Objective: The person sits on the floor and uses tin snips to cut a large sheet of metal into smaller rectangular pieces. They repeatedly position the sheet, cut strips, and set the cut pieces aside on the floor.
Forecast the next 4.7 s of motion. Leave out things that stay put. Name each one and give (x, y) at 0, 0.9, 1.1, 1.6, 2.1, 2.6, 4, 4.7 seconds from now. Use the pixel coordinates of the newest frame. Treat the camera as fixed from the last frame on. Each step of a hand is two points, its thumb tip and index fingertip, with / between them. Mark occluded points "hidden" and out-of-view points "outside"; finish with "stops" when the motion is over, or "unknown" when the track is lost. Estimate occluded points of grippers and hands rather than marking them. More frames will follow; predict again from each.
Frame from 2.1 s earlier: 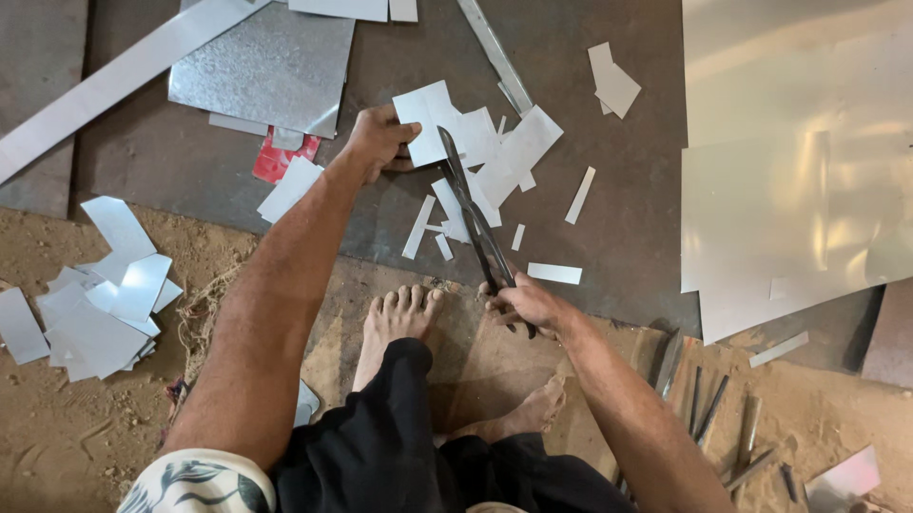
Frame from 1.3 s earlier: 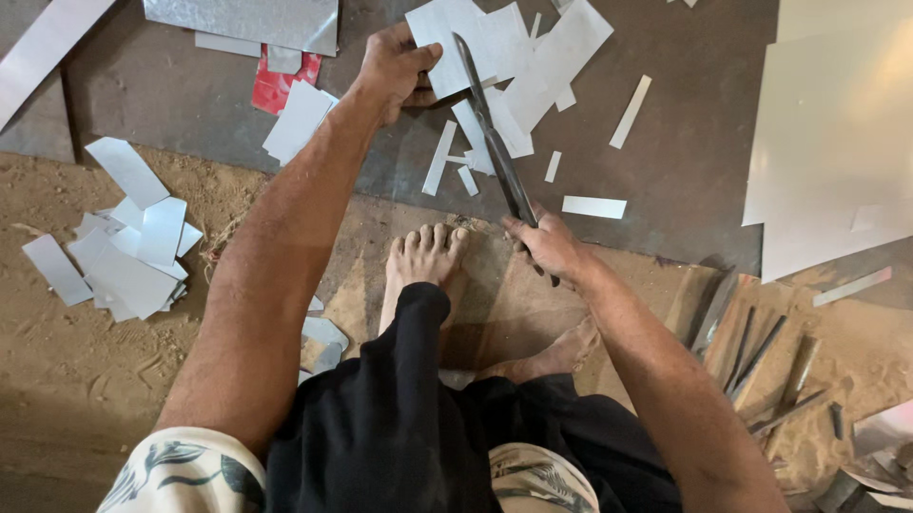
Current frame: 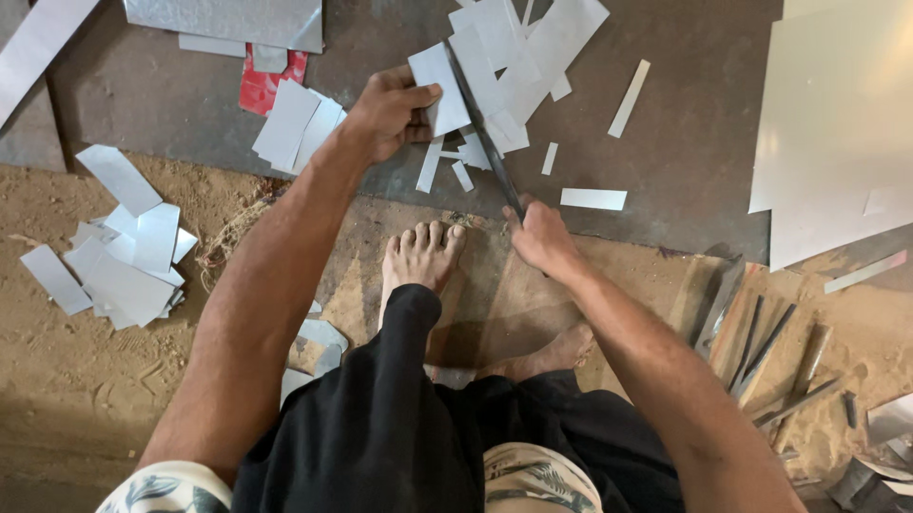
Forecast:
black tin snips: (486, 143) (484, 152) (484, 152) (484, 152) (484, 152) (486, 150) (475, 169) (496, 201)
small rectangular metal template: (438, 90) (275, 122) (366, 114) (453, 143) (457, 147) (362, 71) (400, 113) (424, 96)
narrow metal strip: (556, 50) (620, 28) (639, 56) (505, 181) (482, 162) (413, 53) (437, 94) (476, 67)
left hand: (437, 84)/(444, 79) (270, 107)/(266, 99) (340, 106)/(334, 86) (433, 146)/(425, 122) (436, 152)/(431, 134) (353, 86)/(359, 78) (396, 128)/(401, 118) (418, 93)/(424, 88)
right hand: (504, 209)/(513, 210) (678, 23)/(679, 15) (693, 108)/(708, 91) (514, 197)/(563, 136) (470, 195)/(487, 149) (515, 234)/(543, 199) (494, 245)/(502, 243) (524, 294)/(512, 274)

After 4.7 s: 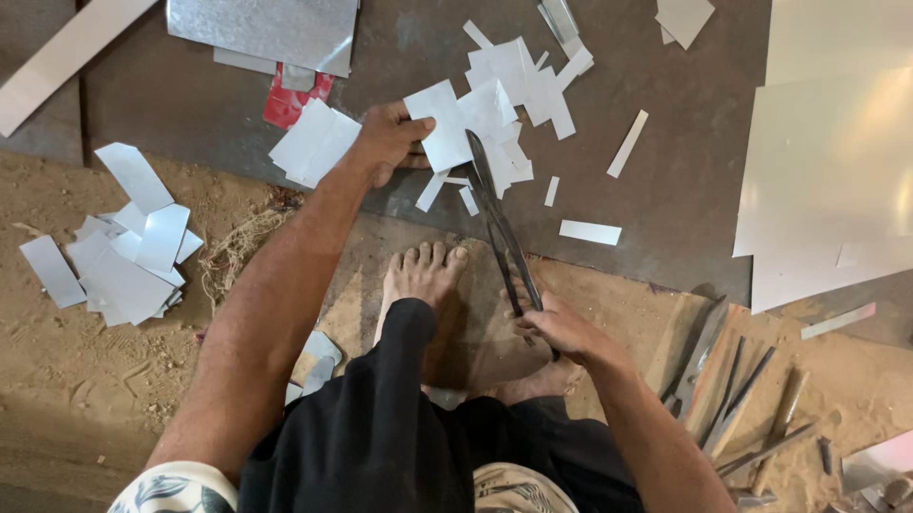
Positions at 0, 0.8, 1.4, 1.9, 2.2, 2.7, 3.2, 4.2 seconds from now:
black tin snips: (498, 228) (494, 226) (502, 215) (536, 195) (602, 230) stops
small rectangular metal template: (438, 125) (452, 145) (456, 156) (412, 131) (348, 131) hidden hidden (447, 187)
large rectangular metal sheet: (835, 168) (835, 168) (835, 168) (835, 168) (835, 168) (847, 164) (807, 113) (550, 138)
left hand: (433, 122)/(439, 118) (447, 139)/(453, 138) (454, 151)/(460, 148) (401, 109)/(391, 113) (434, 240)/(431, 239) (441, 265)/(437, 258) (450, 247)/(441, 239) (418, 178)/(408, 163)
right hand: (520, 320)/(509, 299) (504, 293)/(514, 313) (504, 282)/(505, 292) (514, 267)/(538, 252) (675, 223)/(714, 218) (745, 215)/(786, 257) (747, 187)/(730, 183) (466, 218)/(474, 181)

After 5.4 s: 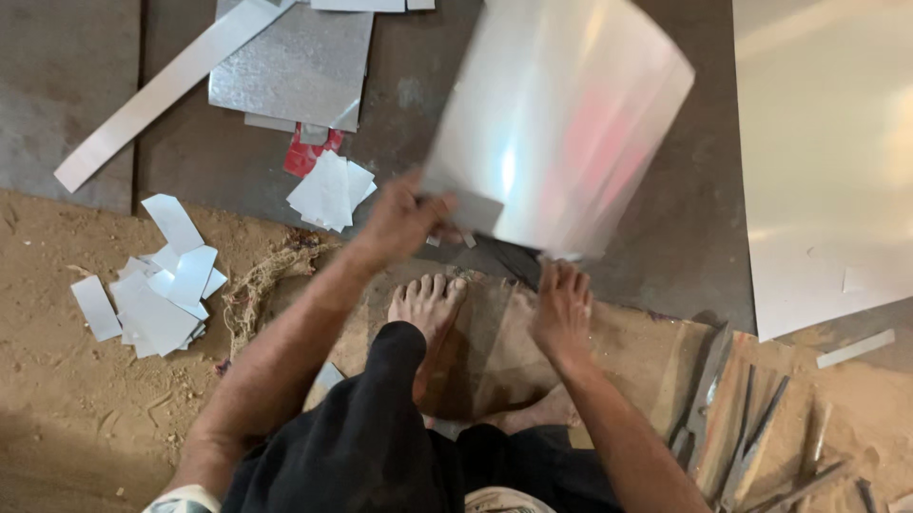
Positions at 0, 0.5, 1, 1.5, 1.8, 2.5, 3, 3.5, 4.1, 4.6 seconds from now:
black tin snips: (511, 259) (490, 254) (485, 246) (481, 247) (482, 245) (488, 241) (491, 232) (503, 220) (502, 214) (503, 202)
small rectangular metal template: (461, 207) (390, 129) (431, 185) (430, 187) (431, 190) (440, 203) (452, 221) (467, 236) (470, 242) (476, 252)
large rectangular metal sheet: (556, 121) (443, 35) (474, 93) (474, 90) (473, 94) (481, 110) (494, 121) (507, 140) (509, 146) (552, 146)
left hand: (450, 195)/(457, 175) (383, 121)/(386, 113) (417, 182)/(417, 174) (419, 186)/(414, 178) (421, 188)/(419, 179) (431, 200)/(432, 194) (442, 220)/(448, 214) (450, 234)/(455, 227) (454, 242)/(462, 237) (460, 251)/(468, 245)
right hand: (525, 296)/(537, 265) (529, 321)/(534, 318) (513, 334)/(512, 303) (495, 319)/(498, 334) (500, 320)/(507, 338) (499, 308)/(507, 330) (497, 293)/(500, 294) (508, 290)/(510, 261) (504, 279)/(501, 262) (503, 261)/(499, 251)

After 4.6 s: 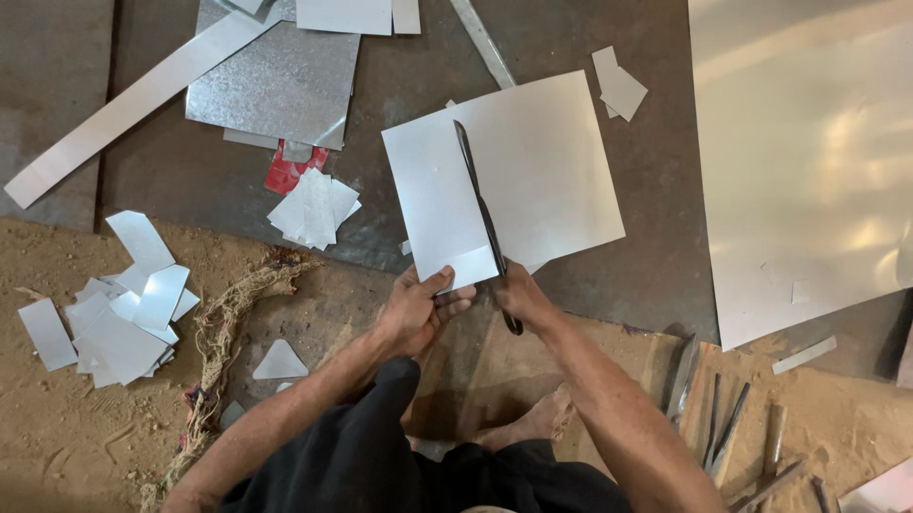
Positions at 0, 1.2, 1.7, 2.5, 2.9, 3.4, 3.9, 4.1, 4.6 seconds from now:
black tin snips: (485, 221) (498, 279) (531, 185) (486, 250) (483, 248) (481, 251) (482, 268) (484, 256) (477, 250)
small rectangular metal template: (461, 269) (464, 205) (374, 143) (436, 163) (439, 165) (438, 171) (442, 185) (449, 195) (440, 200)
large rectangular metal sheet: (539, 171) (564, 177) stops
wide metal strip: (439, 200) (568, 139) (458, 85) (499, 141) (501, 145) (500, 150) (505, 167) (515, 177) (529, 182)
left hand: (445, 269)/(453, 263) (457, 213)/(460, 199) (378, 148)/(377, 128) (427, 167)/(430, 160) (432, 170)/(434, 163) (431, 176)/(435, 169) (432, 187)/(437, 180) (441, 201)/(445, 192) (434, 203)/(439, 197)
right hand: (486, 278)/(480, 267) (501, 223)/(501, 220) (513, 267)/(535, 255) (500, 319)/(493, 284) (492, 307)/(490, 299) (491, 308)/(493, 308) (491, 335)/(478, 314) (497, 322)/(490, 294) (485, 296)/(497, 298)

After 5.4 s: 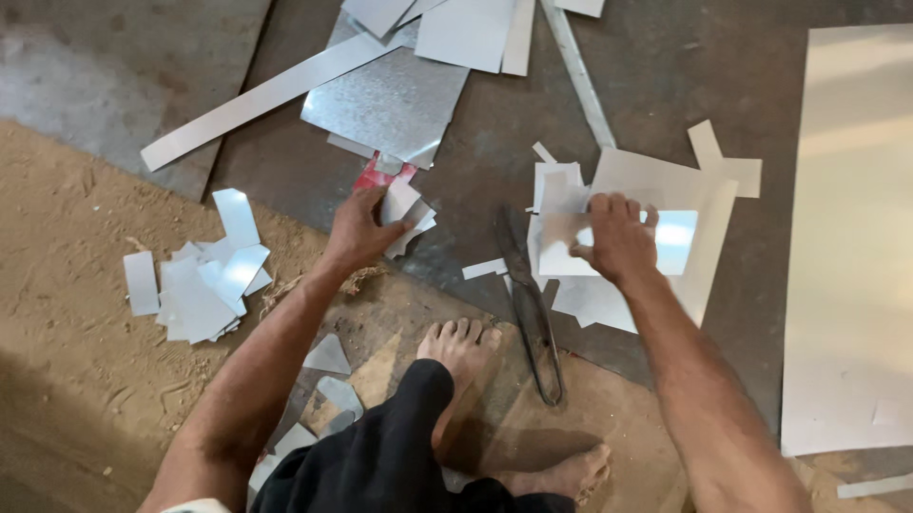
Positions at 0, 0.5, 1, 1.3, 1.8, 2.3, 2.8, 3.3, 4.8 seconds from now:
small rectangular metal template: (399, 207) (384, 194) (494, 296) (495, 301) (493, 301) (450, 163) (474, 197) (467, 200) (494, 241)
wide metal strip: (616, 242) (591, 306) (553, 329) (554, 333) (553, 332) (507, 148) (524, 181) (518, 179) (555, 225)
left hand: (405, 224)/(388, 196) (395, 216)/(380, 193) (486, 295)/(485, 274) (485, 298)/(493, 265) (472, 292)/(497, 265) (444, 171)/(444, 141) (466, 200)/(470, 178) (460, 203)/(461, 184) (486, 243)/(489, 228)
right hand: (573, 253)/(593, 211) (589, 270)/(587, 247) (550, 296)/(540, 276) (527, 296)/(519, 271) (534, 283)/(540, 269) (535, 371)/(561, 349) (539, 389)/(538, 381) (534, 386)/(529, 373) (530, 372)/(533, 341)

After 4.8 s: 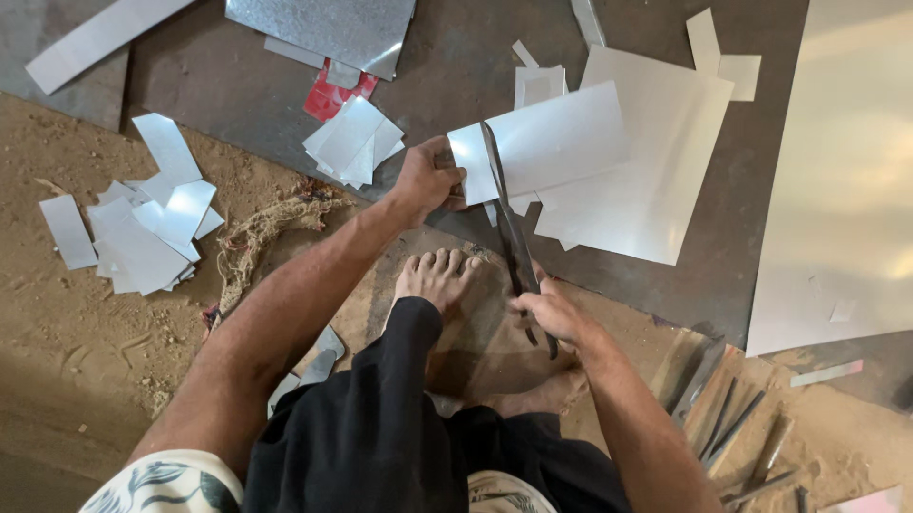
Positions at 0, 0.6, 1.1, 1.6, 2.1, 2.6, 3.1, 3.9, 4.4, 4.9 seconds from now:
black tin snips: (512, 231) (502, 225) (502, 240) (502, 240) (502, 240) (502, 240) (502, 240) (502, 240) (502, 240) (530, 242)
small rectangular metal template: (472, 164) (442, 166) (345, 152) (341, 132) (336, 143) (352, 160) (485, 213) (457, 204) (452, 204) (378, 145)
wide metal strip: (539, 143) (547, 145) (546, 148) (581, 159) (578, 200) (619, 216) (540, 255) (504, 216) (495, 214) (449, 119)
left hand: (463, 166)/(466, 148) (438, 171)/(443, 157) (331, 140)/(344, 137) (336, 139)/(325, 99) (348, 167)/(332, 131) (351, 159)/(335, 127) (486, 214)/(492, 184) (442, 208)/(441, 190) (433, 207)/(441, 166) (374, 164)/(365, 116)
right hand: (514, 300)/(516, 269) (515, 285)/(531, 280) (553, 180)/(615, 133) (628, 184)/(628, 180) (619, 230)/(621, 223) (653, 205)/(660, 202) (548, 208)/(536, 188) (462, 246)/(466, 196) (477, 257)/(479, 216) (578, 308)/(587, 292)

